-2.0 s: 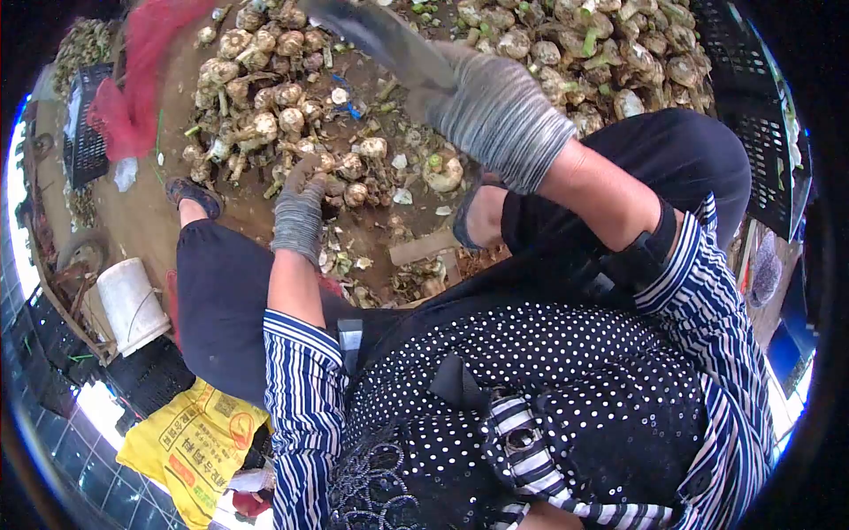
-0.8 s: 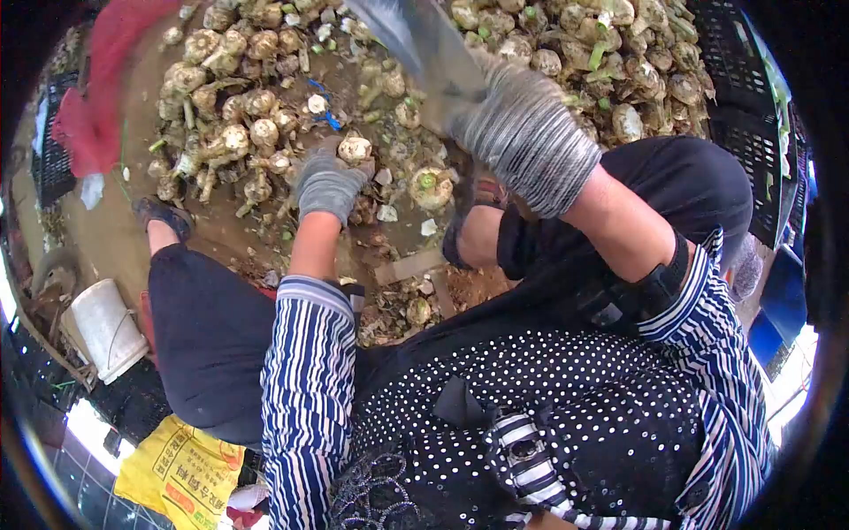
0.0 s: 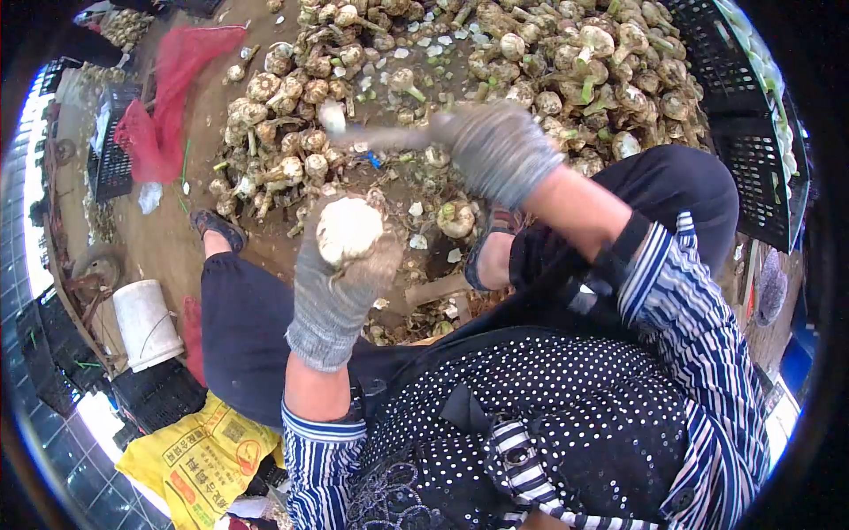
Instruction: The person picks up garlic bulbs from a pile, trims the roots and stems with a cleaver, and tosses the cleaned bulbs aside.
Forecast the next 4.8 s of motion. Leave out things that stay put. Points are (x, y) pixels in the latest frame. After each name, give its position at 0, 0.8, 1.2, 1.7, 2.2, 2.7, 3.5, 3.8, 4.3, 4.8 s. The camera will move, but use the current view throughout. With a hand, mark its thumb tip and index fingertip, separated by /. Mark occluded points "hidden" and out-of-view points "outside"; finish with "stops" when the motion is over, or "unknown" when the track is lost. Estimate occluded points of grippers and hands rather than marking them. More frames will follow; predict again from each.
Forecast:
steel cleaver with wooden handle: (385, 136) (418, 87) (419, 97) (417, 102) (413, 99) (405, 108) (356, 241) (369, 249) (380, 134) (396, 152)
garlic bulb with stem: (349, 228) (296, 215) hidden hidden hidden hidden hidden hidden hidden hidden
handful of garlic bulbs: hidden (345, 205) (345, 205) (345, 205) (315, 191) (320, 176) (363, 195) (371, 205) (294, 241) (287, 219)
left hand: (372, 235)/(357, 196) (270, 211)/(272, 186) (354, 243)/(348, 227) (345, 227)/(332, 196) (319, 199)/(308, 182) (324, 195)/(322, 167) (402, 241)/(381, 185) (393, 244)/(386, 192) (325, 256)/(301, 211) (289, 236)/(285, 182)
right hand: (451, 150)/(440, 132) (444, 158)/(446, 142) (439, 156)/(443, 138) (435, 161)/(439, 144) (437, 163)/(437, 145) (440, 164)/(445, 147) (430, 202)/(421, 188) (437, 191)/(426, 175) (422, 178)/(425, 161) (424, 199)/(421, 174)

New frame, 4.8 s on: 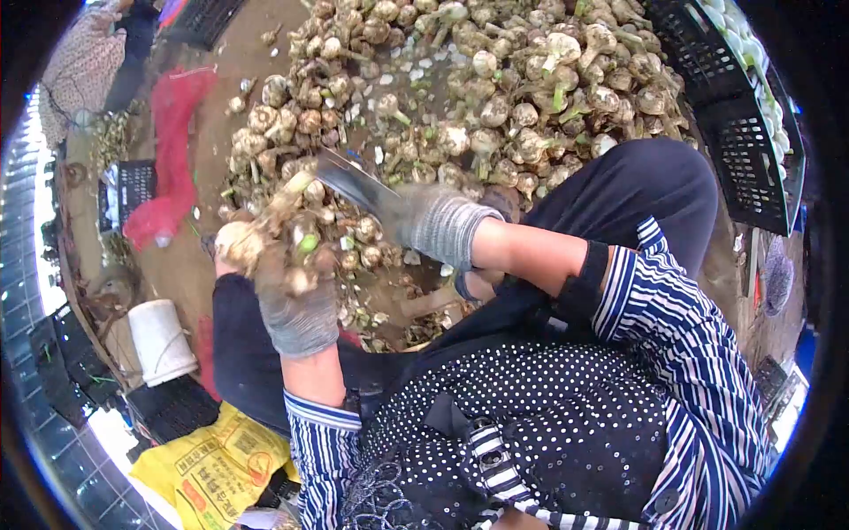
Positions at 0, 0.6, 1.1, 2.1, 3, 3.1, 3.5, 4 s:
steel cleaver with wooden handle: (358, 185) (376, 174) (607, 33) (643, 146) (581, 136) (588, 138) (594, 146) (576, 131)
handful of garlic bulbs: (259, 249) (275, 194) (414, 109) hidden hidden hidden hidden hidden
left hand: (263, 261)/(262, 220) (281, 220)/(274, 167) (409, 112)/(409, 96) (366, 368)/(373, 362) (458, 351)/(446, 361) (459, 354)/(446, 363) (467, 350)/(465, 360) (452, 346)/(440, 359)
right hand: (383, 224)/(382, 202) (413, 220)/(408, 201) (576, 38)/(559, 44) (452, 283)/(460, 281) (607, 94)/(596, 105) (611, 88)/(599, 99) (617, 89)/(605, 101) (593, 82)/(581, 95)

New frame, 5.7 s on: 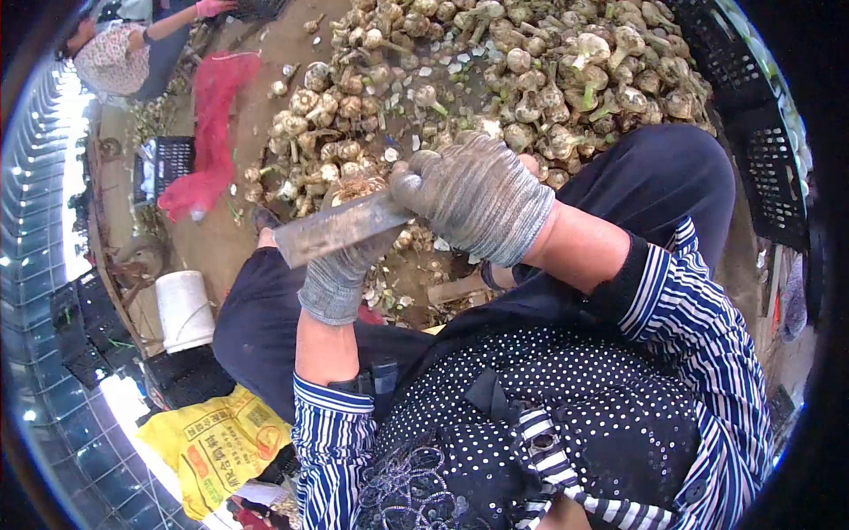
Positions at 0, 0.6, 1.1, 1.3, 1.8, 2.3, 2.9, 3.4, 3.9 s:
steel cleaver with wooden handle: (342, 227) (343, 190) (387, 100) (443, 98) (436, 83) (344, 241) (390, 138) (374, 235) (478, 38)
garlic bulb with stem: (356, 191) (315, 267) (323, 266) hidden hidden hidden hidden hidden hidden
handful of garlic bulbs: hidden hidden hidden hidden (389, 197) (352, 205) (319, 240) (367, 218) (405, 203)
left hand: (404, 221)/(389, 186) (338, 273)/(314, 247) (310, 245)/(318, 235) (395, 227)/(388, 209) (405, 199)/(389, 176) (345, 229)/(358, 197) (342, 254)/(329, 214) (408, 269)/(425, 237) (418, 211)/(410, 188)
right hand: (431, 211)/(414, 183) (368, 198)/(362, 189) (371, 123)/(371, 96) (422, 118)/(421, 90) (464, 127)/(465, 119) (414, 217)/(394, 192) (429, 153)/(426, 138) (430, 217)/(416, 203) (476, 74)/(481, 57)

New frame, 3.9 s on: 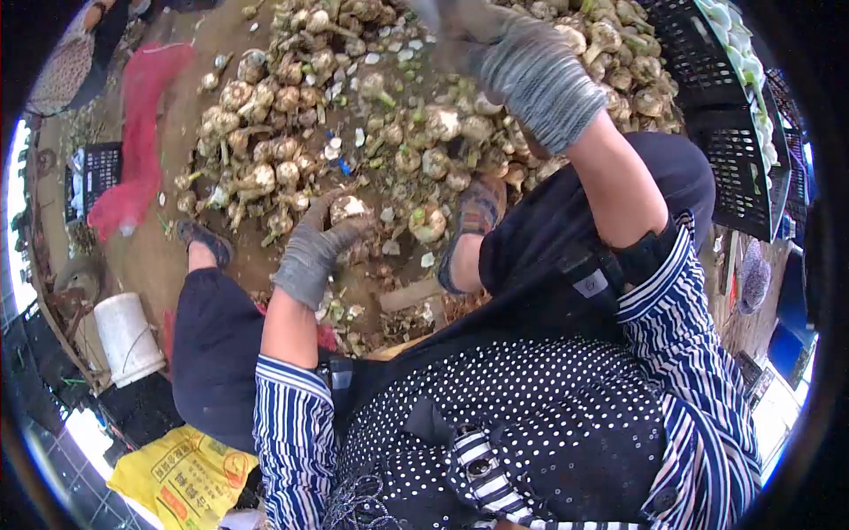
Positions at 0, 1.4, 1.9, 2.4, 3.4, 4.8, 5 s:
steel cleaver with wooden handle: (451, 19) (344, 111) (292, 257) (320, 130) (359, 117) (349, 165) (336, 135)
garlic bulb with stem: hidden (310, 200) (310, 211) (276, 243) hidden hidden hidden
left hand: (366, 223)/(354, 195) (313, 208)/(321, 188) (331, 241)/(334, 217) (262, 241)/(275, 220) (318, 260)/(299, 246) (221, 244)/(234, 181) (211, 252)/(217, 196)
right hand: (445, 60)/(450, 41) (387, 158)/(385, 141) (381, 228)/(357, 201) (381, 152)/(382, 132) (388, 170)/(397, 144) (382, 193)/(384, 179) (381, 183)/(384, 168)

